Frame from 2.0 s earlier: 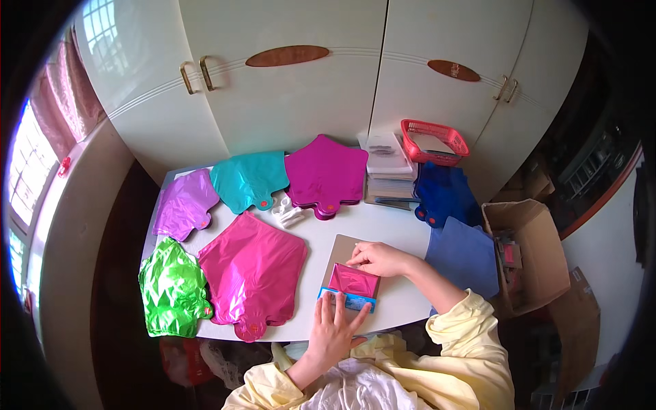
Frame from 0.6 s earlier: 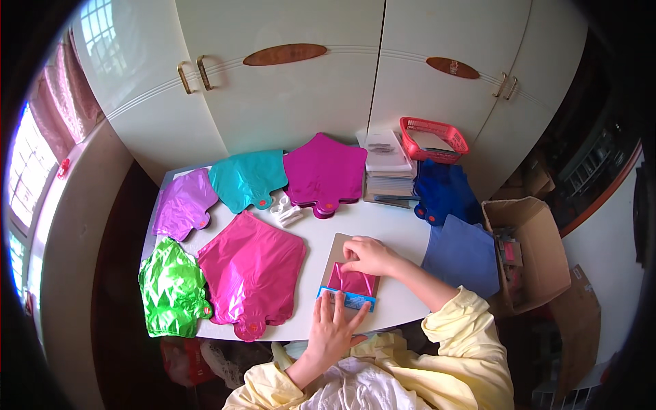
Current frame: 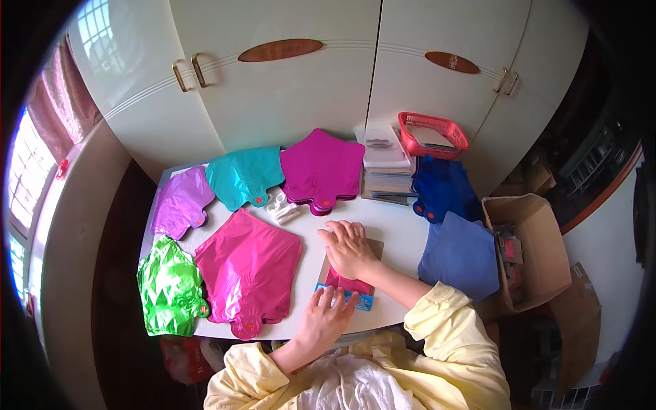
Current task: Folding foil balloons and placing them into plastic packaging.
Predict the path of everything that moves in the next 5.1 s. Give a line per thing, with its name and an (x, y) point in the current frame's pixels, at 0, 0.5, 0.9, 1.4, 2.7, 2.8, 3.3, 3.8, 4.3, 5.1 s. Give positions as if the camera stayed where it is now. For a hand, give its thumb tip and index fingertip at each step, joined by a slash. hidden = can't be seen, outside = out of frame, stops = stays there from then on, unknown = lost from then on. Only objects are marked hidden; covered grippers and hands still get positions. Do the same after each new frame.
brown backing card with blue strip: (348, 275) (348, 275) (348, 275) (348, 275) (339, 274) (341, 276) (355, 287) (363, 297) (362, 298) (360, 282)
folded pink foil balloon: (347, 283) (350, 281) (348, 275) (351, 276) (330, 278) (332, 280) (346, 289) (357, 297) (355, 300) (354, 283)
clear plastic packaging bag: hidden hidden hidden hidden (392, 227) (393, 229) (392, 231) (374, 231) (375, 231) (367, 239)
left hand: (342, 311)/(355, 292) (346, 306)/(351, 294) (349, 305)/(351, 295) (347, 306)/(350, 294) (331, 305)/(333, 296) (332, 308)/(335, 300) (341, 314)/(349, 304) (350, 325)/(357, 316) (347, 327)/(355, 319) (351, 309)/(357, 302)
right hand: (329, 249)/(323, 230) (328, 250)/(324, 231) (297, 213)/(290, 203) (293, 208)/(301, 194) (387, 254)/(390, 239) (389, 252)/(389, 241) (392, 252)/(391, 248) (370, 257)/(365, 252) (371, 258)/(366, 252) (363, 271)/(362, 270)

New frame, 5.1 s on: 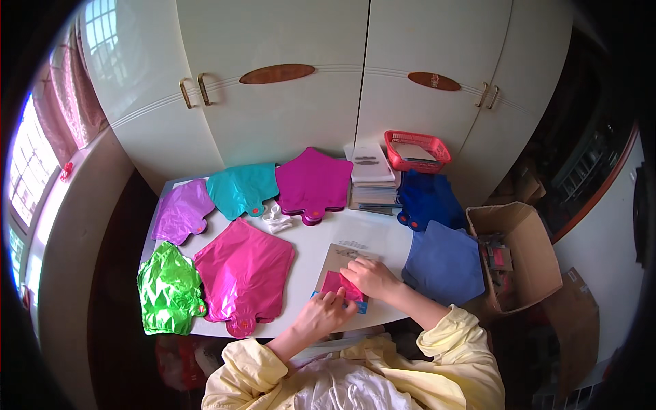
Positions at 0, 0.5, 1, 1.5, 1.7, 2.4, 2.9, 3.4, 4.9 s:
brown backing card with blue strip: (343, 275) (350, 261) (351, 270) (355, 268) (351, 269) (346, 271) (343, 274) (337, 276) (345, 269)
clear plastic packaging bag: (355, 246) (353, 252) (351, 263) (356, 262) (351, 264) (346, 267) (343, 271) (337, 274) (345, 269)
left hand: (340, 311)/(345, 303) (343, 296)/(350, 288) (341, 310)/(350, 300) (334, 313)/(339, 304) (322, 307)/(316, 298) (316, 306)/(316, 310) (317, 308)/(310, 310) (324, 307)/(315, 304) (325, 309)/(322, 310)
right hand: (351, 276)/(351, 275) (354, 270)/(350, 262) (366, 304)/(358, 292) (370, 303)/(363, 297) (369, 310)/(362, 303) (364, 312)/(358, 304) (361, 310)/(355, 304) (359, 309)/(354, 311) (356, 308)/(355, 307)

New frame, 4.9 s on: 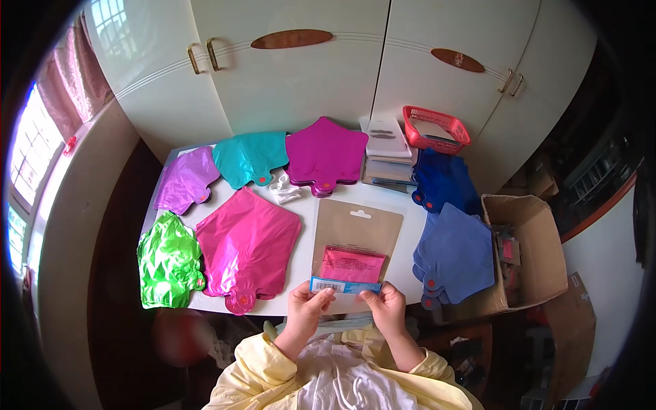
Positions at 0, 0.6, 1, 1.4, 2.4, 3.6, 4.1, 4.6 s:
left hand: (329, 289)/(327, 290) (331, 290)/(327, 284) (328, 289)/(324, 287) (325, 289)/(310, 267) (341, 296)/(347, 280) (344, 288)/(344, 282) stops
right hand: (363, 290)/(361, 289) (365, 295)/(363, 293) (365, 292)/(370, 280) (369, 285)/(368, 273) (406, 177)/(404, 176) (395, 228)/(390, 230) (371, 328)/(366, 329) (370, 318)/(366, 314)

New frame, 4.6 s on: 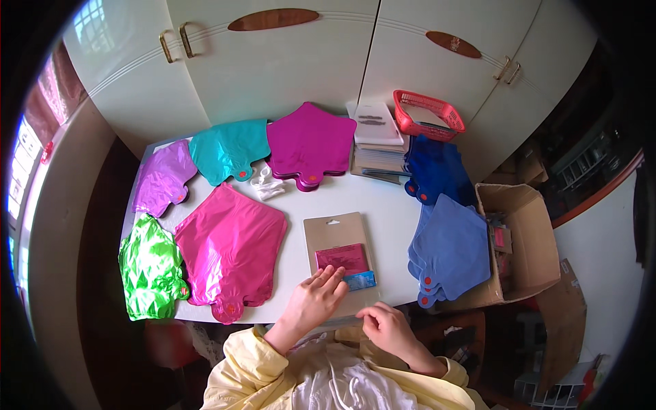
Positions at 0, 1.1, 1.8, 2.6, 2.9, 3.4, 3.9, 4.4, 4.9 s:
clear plastic packaging bag: (339, 251) (339, 251) (339, 251) (339, 251) (339, 251) (339, 251) (339, 251) (335, 268) (336, 267)
thin clear straw: (357, 315) (366, 252) (367, 243) (374, 245) stops
left hand: (336, 292)/(337, 286) (336, 295)/(358, 279) (336, 294)/(357, 280) (365, 303)/(361, 302) (368, 303)/(366, 301) (295, 311)/(295, 312) (296, 329)/(297, 314) (303, 319)/(307, 315) (307, 309)/(304, 310)
right hand: (365, 320)/(360, 316) (371, 300)/(368, 276) (372, 289)/(366, 276) (378, 287)/(366, 277) (378, 288)/(367, 278) (382, 303)/(365, 285) (374, 313)/(359, 292) (368, 314)/(366, 300) (360, 303)/(364, 295)

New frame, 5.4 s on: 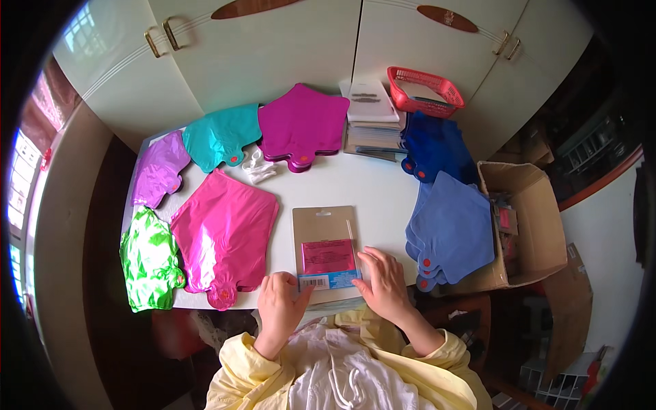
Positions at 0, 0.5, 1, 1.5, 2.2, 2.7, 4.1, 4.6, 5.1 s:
brown backing card with blue strip: (326, 247) (330, 240) (334, 246) (327, 253) (369, 240) hidden hidden hidden hidden
folded pink foil balloon: (328, 256) (332, 256) (329, 263) (328, 274) (368, 256) hidden hidden hidden hidden
clear plastic packaging bag: (326, 247) (329, 244) (334, 253) (329, 260) (375, 243) hidden hidden hidden hidden
left hand: (309, 288)/(290, 282) (311, 284)/(294, 257) (289, 279)/(284, 269) (308, 288)/(306, 286) (293, 280)/(304, 287) unknown
right hand: (355, 281)/(363, 252) (353, 274)/(374, 242) (339, 303)/(362, 259) (351, 291)/(349, 294) (390, 281)/(391, 276) (517, 239)/(512, 239) (418, 243)/(427, 227) (334, 258)/(335, 238) (336, 265)/(331, 252)

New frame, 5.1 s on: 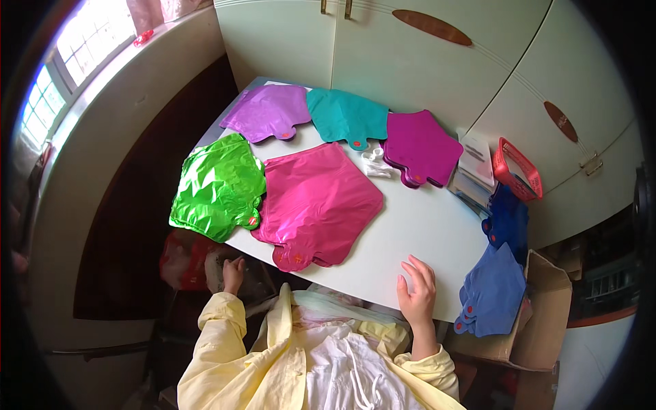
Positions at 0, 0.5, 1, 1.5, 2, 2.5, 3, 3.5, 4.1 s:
left hand: (242, 260)/(241, 255) (217, 256)/(219, 253) (178, 256)/(180, 257) (342, 168)/(348, 156) (370, 174)/(370, 173) (370, 175)/(373, 168) (253, 247)/(255, 237) (252, 251)/(250, 234) (259, 244)/(255, 222)
right hand: (402, 278)/(404, 265) (403, 278)/(405, 266) (405, 279)/(406, 267) (400, 278)/(401, 268) (396, 278)/(398, 269) (381, 197)/(379, 191) (370, 168)/(370, 173) (274, 238)/(277, 220) (272, 237)/(275, 228)

